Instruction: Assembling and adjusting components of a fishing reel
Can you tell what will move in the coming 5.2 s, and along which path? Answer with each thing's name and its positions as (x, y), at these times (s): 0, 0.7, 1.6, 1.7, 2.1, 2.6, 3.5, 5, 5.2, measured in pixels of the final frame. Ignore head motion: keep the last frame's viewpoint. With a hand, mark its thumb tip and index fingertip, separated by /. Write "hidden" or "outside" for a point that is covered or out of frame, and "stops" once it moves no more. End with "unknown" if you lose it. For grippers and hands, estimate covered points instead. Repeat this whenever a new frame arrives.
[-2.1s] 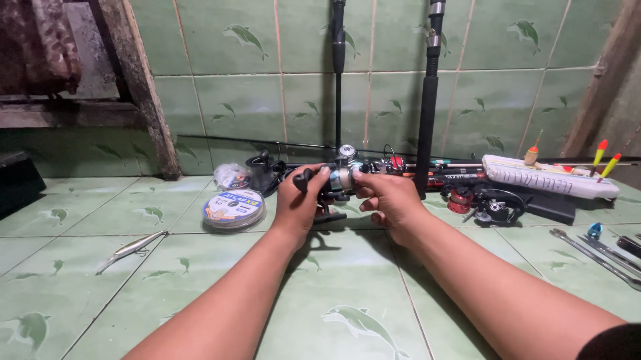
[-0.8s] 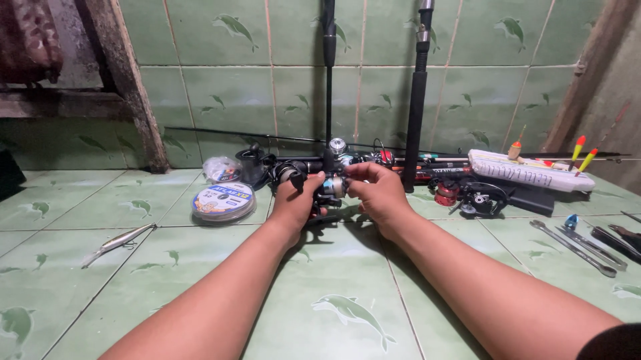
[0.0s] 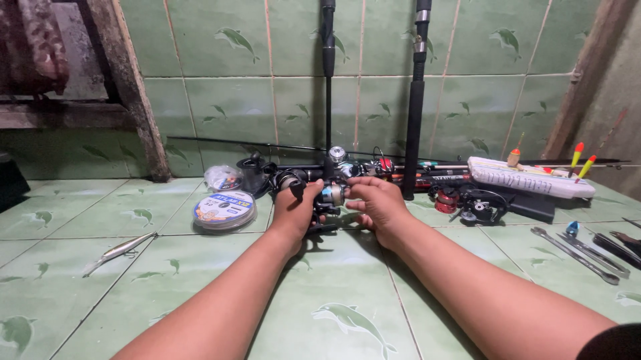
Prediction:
right hand: (346, 192)/(349, 181) (346, 191)/(350, 179) (348, 195)/(347, 173) (348, 196)/(346, 173) (348, 188)/(352, 178) (348, 186)/(352, 177) (350, 185)/(352, 182) (348, 195)/(360, 172) (354, 181)/(357, 183)

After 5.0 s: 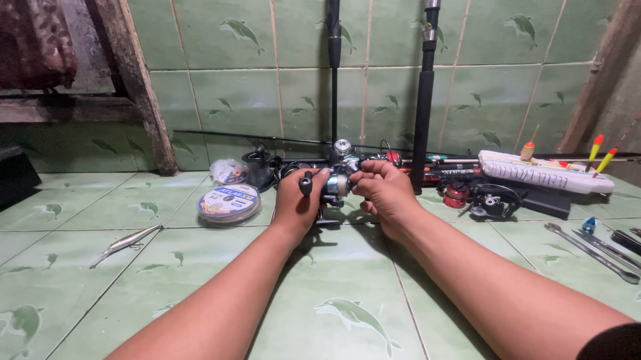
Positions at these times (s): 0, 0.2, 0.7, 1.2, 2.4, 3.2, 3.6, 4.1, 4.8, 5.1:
right hand: (352, 189)/(364, 165) (358, 174)/(361, 176) (355, 189)/(362, 169) (354, 180)/(361, 177) (358, 191)/(361, 164) (354, 182)/(360, 172) (354, 183)/(360, 171) (352, 176)/(354, 176) (354, 176)/(353, 170) (355, 184)/(355, 163)

